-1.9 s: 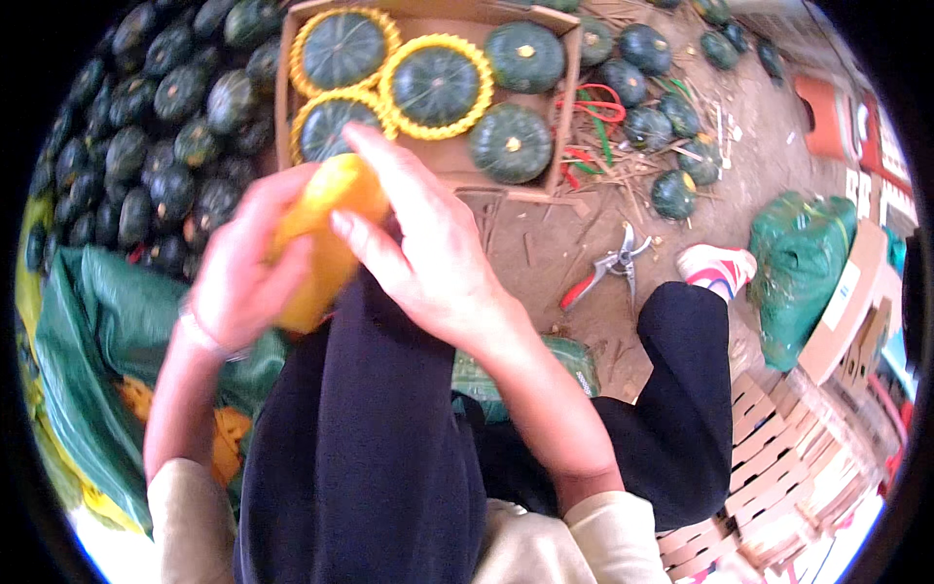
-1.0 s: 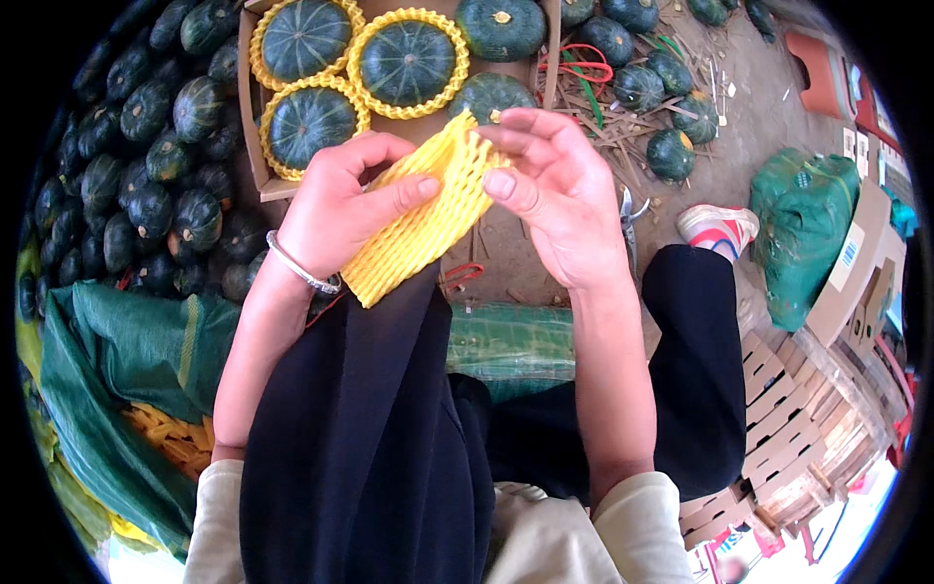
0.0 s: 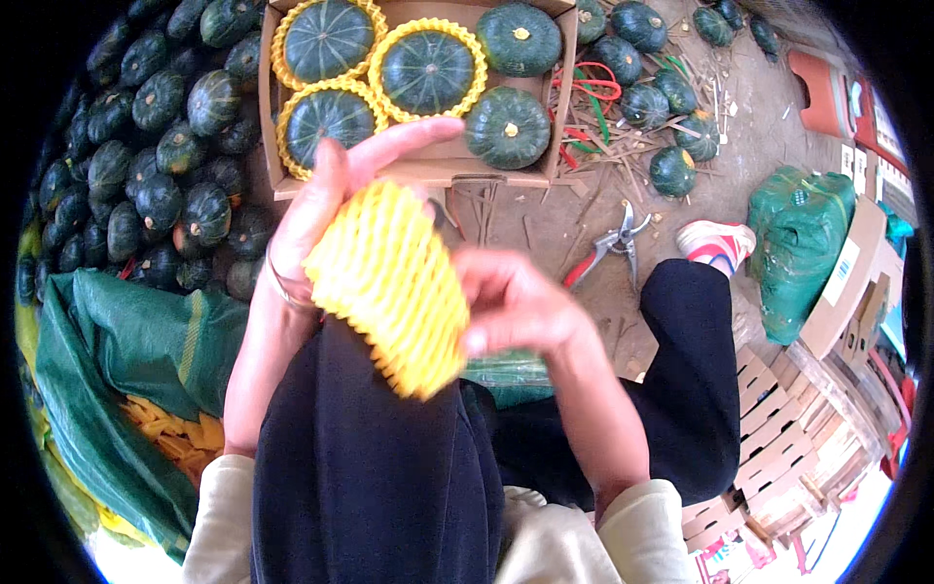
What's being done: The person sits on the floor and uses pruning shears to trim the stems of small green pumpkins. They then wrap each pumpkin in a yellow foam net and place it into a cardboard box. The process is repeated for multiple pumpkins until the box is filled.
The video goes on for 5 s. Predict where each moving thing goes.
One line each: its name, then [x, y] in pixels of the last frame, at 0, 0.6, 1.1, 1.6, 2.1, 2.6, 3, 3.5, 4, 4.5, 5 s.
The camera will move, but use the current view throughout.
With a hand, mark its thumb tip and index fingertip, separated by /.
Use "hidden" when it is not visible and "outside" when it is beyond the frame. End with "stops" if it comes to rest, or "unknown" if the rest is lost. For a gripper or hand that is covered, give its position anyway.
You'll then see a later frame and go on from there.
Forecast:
yellow foam net: [388, 286] [419, 200] [440, 183] [453, 191] [476, 187] [461, 225] [454, 199] [438, 182] [507, 117] [498, 124] [498, 124]
small green pumpkin: [508, 127] [430, 200] [441, 185] [458, 207] [445, 227] [465, 199] [454, 206] [460, 192] [512, 122] [503, 126] [503, 126]
left hand: [330, 157]/[459, 148] [366, 144]/[392, 140] [408, 191]/[423, 129] [434, 227]/[411, 120] [419, 178]/[430, 119] [451, 249]/[440, 141] [410, 174]/[438, 141] [469, 248]/[417, 125] [439, 108]/[482, 63] [208, 164]/[192, 121] [154, 412]/[123, 408]
right hand: [472, 315]/[453, 262] [492, 167]/[515, 168] [463, 209]/[496, 119] [468, 220]/[489, 141] [474, 212]/[467, 154] [490, 250]/[517, 160] [485, 204]/[513, 145] [438, 254]/[444, 135] [493, 157]/[504, 84] [539, 169]/[554, 114] [605, 171]/[605, 142]

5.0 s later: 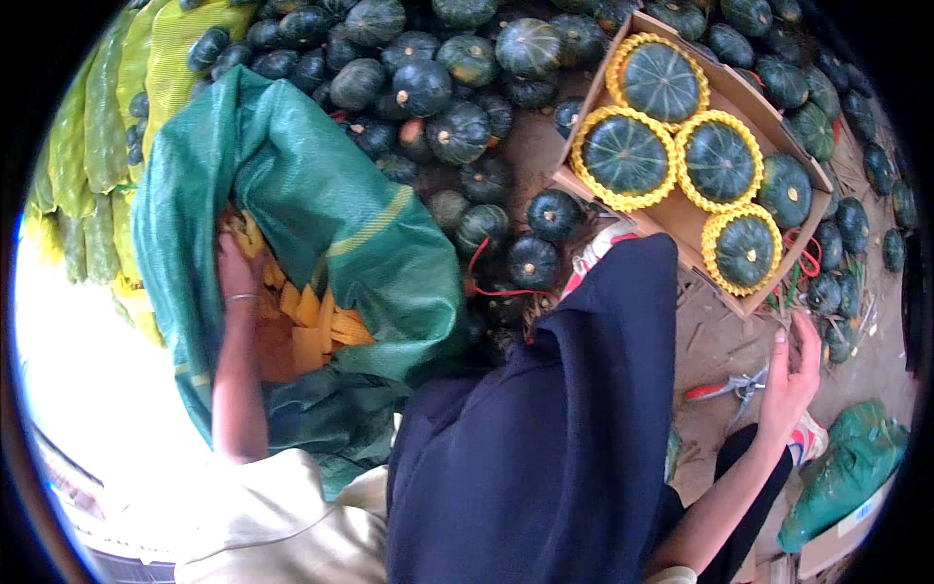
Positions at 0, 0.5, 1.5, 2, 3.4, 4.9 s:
yellow foam net: hidden [589, 226] [709, 306] [775, 229] [711, 246] [807, 201]
small green pumpkin: [782, 190] [782, 190] [782, 190] [782, 190] [725, 265] [810, 203]
left hand: [259, 249]/[231, 224] [545, 200]/[558, 165] [738, 276]/[751, 244] [774, 199]/[759, 197] [716, 309]/[709, 173] [271, 232]/[240, 207]
right hand: [784, 333]/[794, 311] [687, 269]/[721, 215] [739, 332]/[757, 306] [798, 185]/[804, 183] [669, 302]/[733, 218] [776, 286]/[788, 252]

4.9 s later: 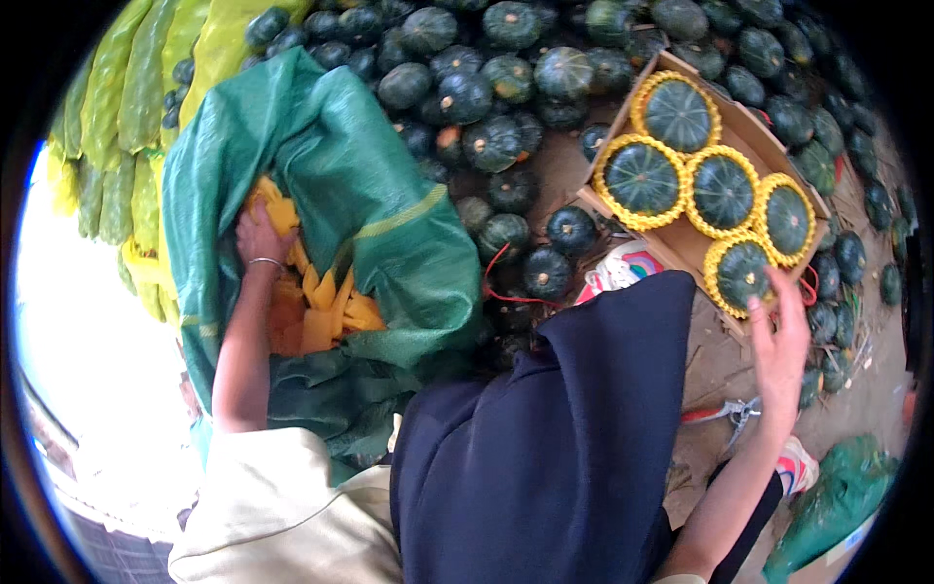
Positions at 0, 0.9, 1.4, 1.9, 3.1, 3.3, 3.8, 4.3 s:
yellow foam net: hidden [672, 269] [667, 269] [692, 230] hidden hidden hidden hidden
yellow foam net: hidden hidden hidden hidden [663, 269] [661, 277] [670, 281] [688, 246]
left hand: [287, 230]/[262, 200] [678, 283]/[679, 263] [648, 237]/[671, 215] [340, 219]/[349, 215] [695, 251]/[694, 248] [688, 242]/[686, 245] [719, 243]/[731, 209] [686, 226]/[688, 204]
right hand: [761, 301]/[773, 270] [733, 283]/[753, 268] [689, 303]/[710, 295] [700, 243]/[710, 231] [727, 261]/[733, 257] [704, 278]/[715, 260] [729, 313]/[725, 245] [720, 306]/[733, 271]

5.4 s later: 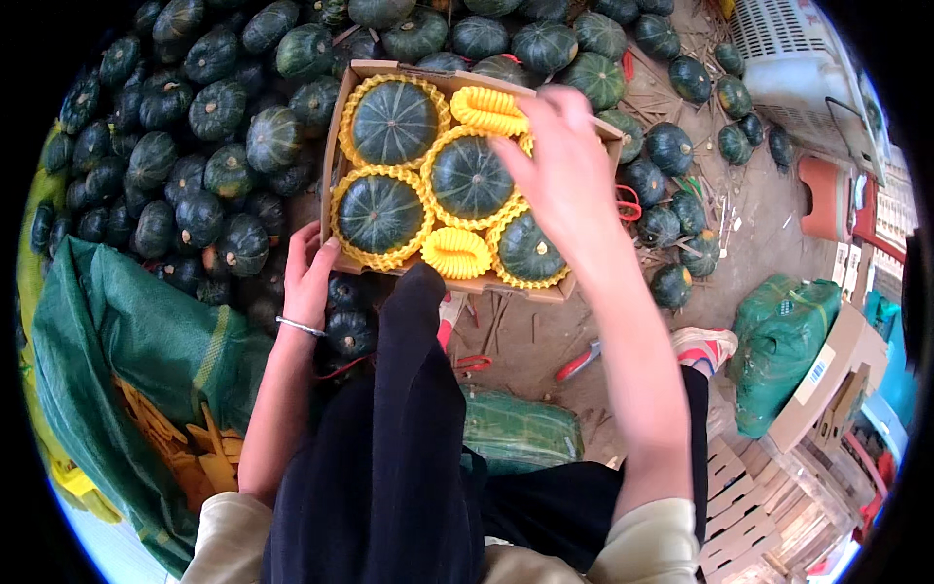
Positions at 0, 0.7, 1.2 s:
yellow foam net: [530, 247] [646, 380] [623, 565]
small green pumpkin: [530, 248] [644, 374] [622, 562]
yellow foam net: hidden [742, 328] [637, 568]
small green pumpkin: hidden [746, 331] [637, 569]
yellow foam net: [455, 253] [597, 364] [650, 533]
yellow foam net: [489, 111] [787, 254] [671, 570]
open cardboard box: [467, 178] [661, 247] [657, 533]
green pumpkin in yellow net: [471, 177] [709, 299] [662, 558]
left hand: [328, 241]/[322, 226] [391, 105]/[435, 112] [716, 229]/[720, 169]
right hand: [523, 147]/[538, 122] [625, 492]/[691, 450] [604, 569]/[609, 562]

